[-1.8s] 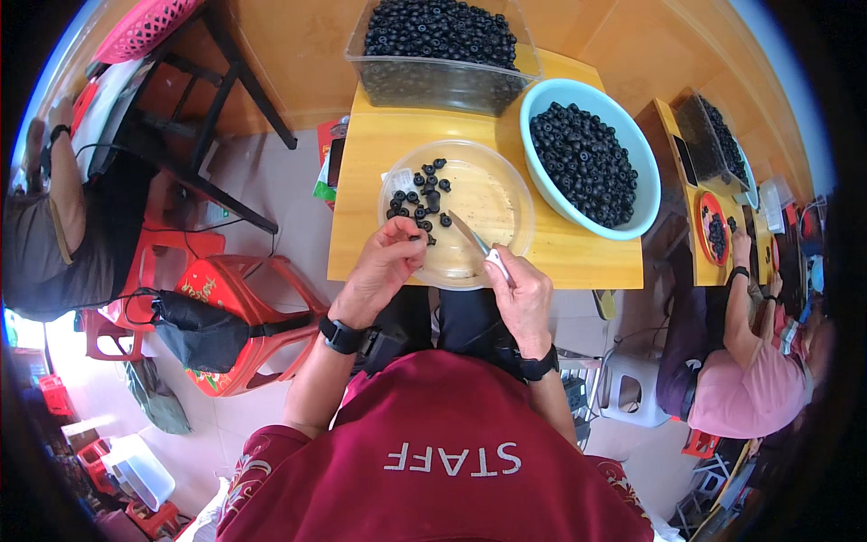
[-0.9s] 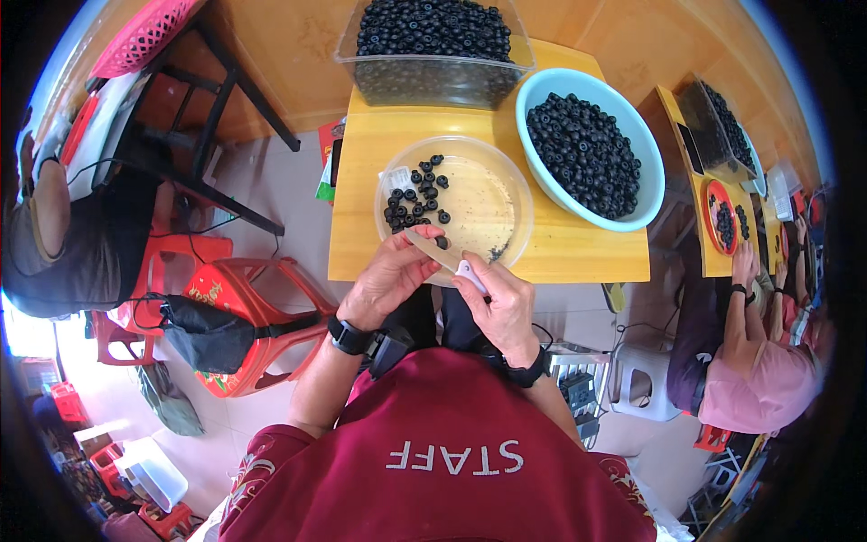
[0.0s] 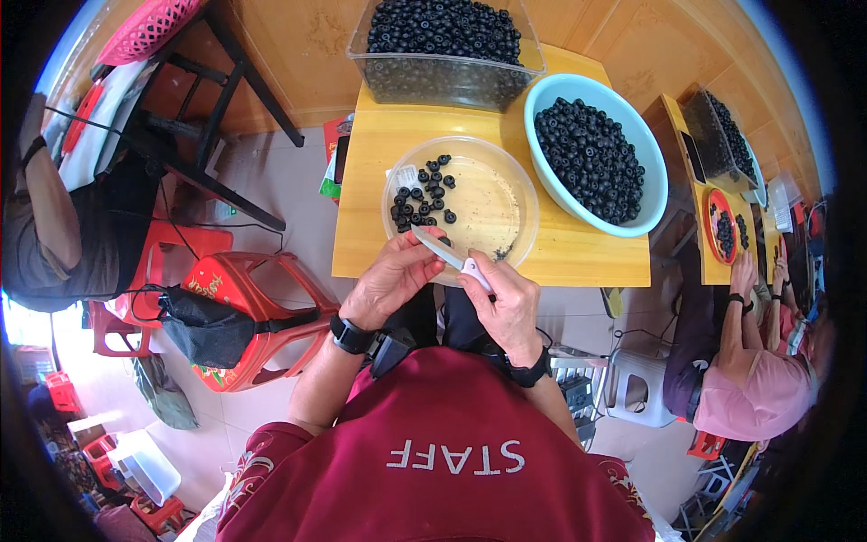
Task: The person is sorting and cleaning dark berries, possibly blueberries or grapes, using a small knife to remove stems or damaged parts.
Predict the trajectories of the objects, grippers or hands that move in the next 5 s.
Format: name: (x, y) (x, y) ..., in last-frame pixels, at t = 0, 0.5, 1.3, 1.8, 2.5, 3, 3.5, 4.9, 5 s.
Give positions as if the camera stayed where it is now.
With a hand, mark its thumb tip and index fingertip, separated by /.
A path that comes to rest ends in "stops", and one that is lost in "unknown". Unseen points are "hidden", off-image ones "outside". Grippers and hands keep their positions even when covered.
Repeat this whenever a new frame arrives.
small white-handled knife: (471, 254) (483, 247) (502, 249) (502, 250) (500, 252) (491, 247) (476, 255) (494, 248) (494, 247)
dark berry: hidden hidden hidden hidden (441, 220) (457, 229) (458, 234) (446, 207) (452, 200)
left hand: (428, 242)/(437, 231) (427, 240)/(434, 230) (443, 210)/(446, 199) (443, 221)/(448, 214) (439, 226)/(443, 212) (444, 226)/(454, 216) (441, 233)/(450, 223) (434, 204)/(437, 196) (444, 197)/(447, 190)

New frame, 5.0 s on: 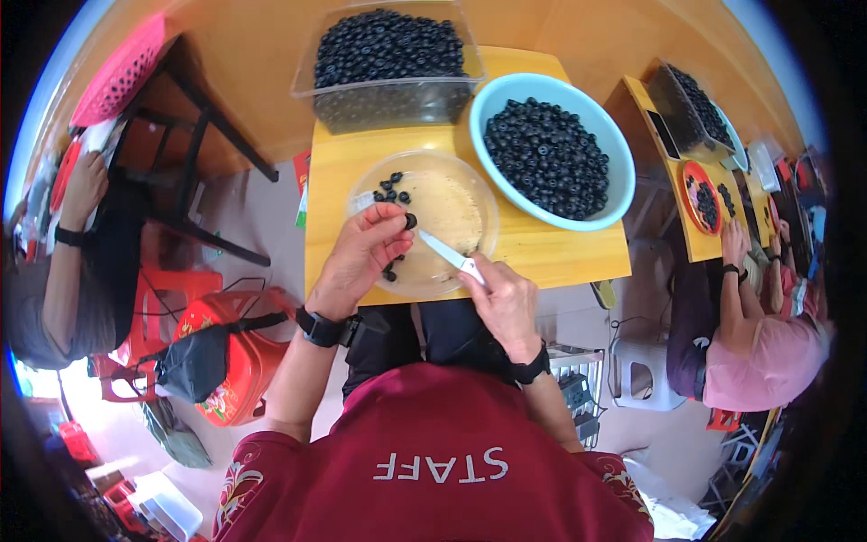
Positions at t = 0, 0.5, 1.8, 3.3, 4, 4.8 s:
small white-handled knife: (459, 260) (466, 264) (460, 262) (428, 267) (467, 248) (465, 264)
dark berry: hidden hidden (403, 222) (413, 251) (404, 250) hidden
left hand: (400, 218)/(403, 211) (425, 180)/(433, 168) (400, 227)/(401, 213) (397, 254)/(405, 242) (392, 250)/(396, 239) (507, 166)/(509, 138)
right hand: (465, 275)/(475, 261) (470, 276)/(480, 266) (462, 276)/(472, 264) (433, 287)/(441, 257) (471, 265)/(479, 247) (468, 278)/(475, 268)

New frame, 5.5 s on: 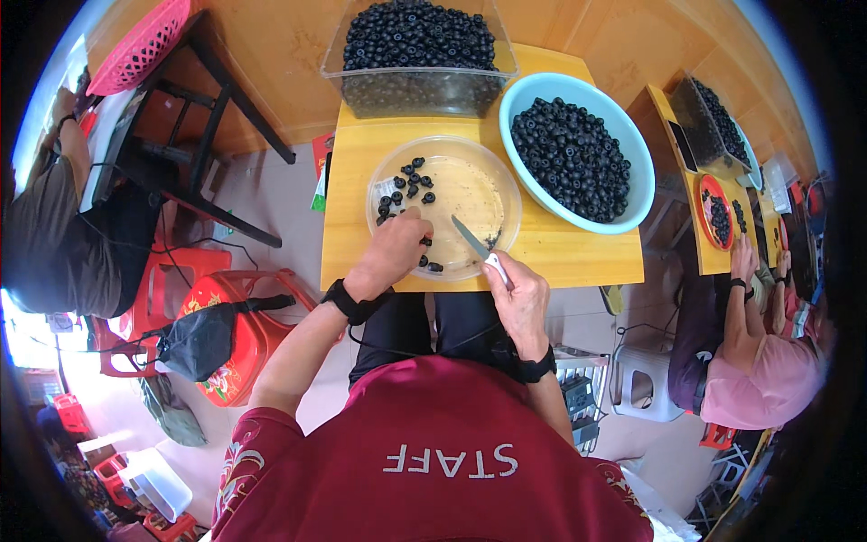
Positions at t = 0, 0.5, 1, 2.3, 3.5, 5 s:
small white-handled knife: (485, 253) (486, 253) (456, 252) (493, 232) (482, 251) (488, 244)
dark berry: (425, 241) (426, 236) (429, 225) (423, 238) (419, 221) hidden
left hand: (419, 245)/(425, 234) (426, 243)/(429, 226) (412, 224)/(423, 215) (409, 237)/(421, 228) (421, 226)/(412, 222) (442, 280)/(437, 271)
right hand: (486, 268)/(494, 254) (487, 267)/(496, 254) (458, 272)/(470, 249) (495, 250)/(505, 232) (483, 267)/(491, 255) (490, 259)/(498, 249)

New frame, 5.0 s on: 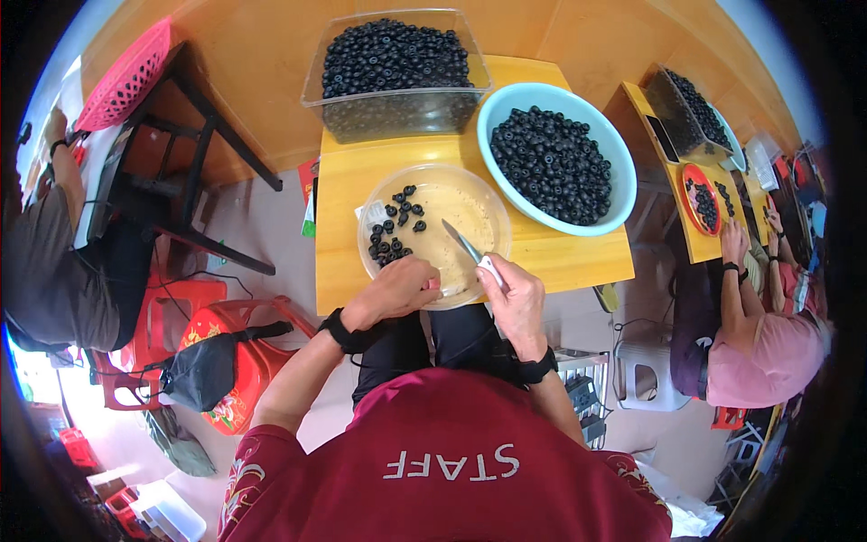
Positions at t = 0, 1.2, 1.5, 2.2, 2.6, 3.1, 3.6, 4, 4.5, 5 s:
small white-handled knife: (477, 256) (453, 272) (441, 277) (445, 276) (482, 254) (438, 280) (470, 260) (481, 271) stops
dark berry: hidden (426, 264) (430, 261) (428, 261) (415, 262) (421, 264) (417, 274) (461, 209) hidden hidden
left hand: (435, 295)/(430, 286) (414, 254)/(424, 247) (412, 261)/(425, 251) (412, 260)/(419, 256) (402, 258)/(408, 255) (403, 267)/(411, 255) (405, 270)/(413, 263) (452, 204)/(457, 196) (431, 259)/(433, 247) (427, 289)/(429, 280)
right hand: (481, 271)/(487, 260) (457, 287)/(465, 267) (445, 294)/(455, 271) (449, 293)/(457, 268) (485, 271)/(492, 253) (442, 299)/(451, 272) (474, 275)/(482, 258) (485, 285)/(493, 274) stops

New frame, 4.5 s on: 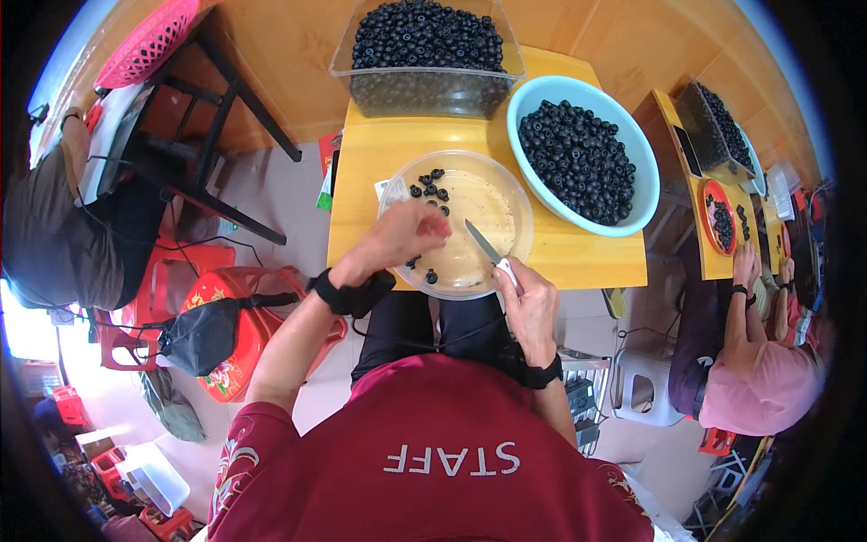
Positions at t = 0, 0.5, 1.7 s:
small white-handled knife: (496, 257) (493, 257) (451, 269)
dark berry: (431, 276) hidden (436, 249)
left hand: (445, 244)/(449, 232) (438, 275)/(441, 265) (419, 251)/(427, 238)
right hand: (498, 272)/(507, 261) (494, 272)/(503, 261) (452, 287)/(464, 263)

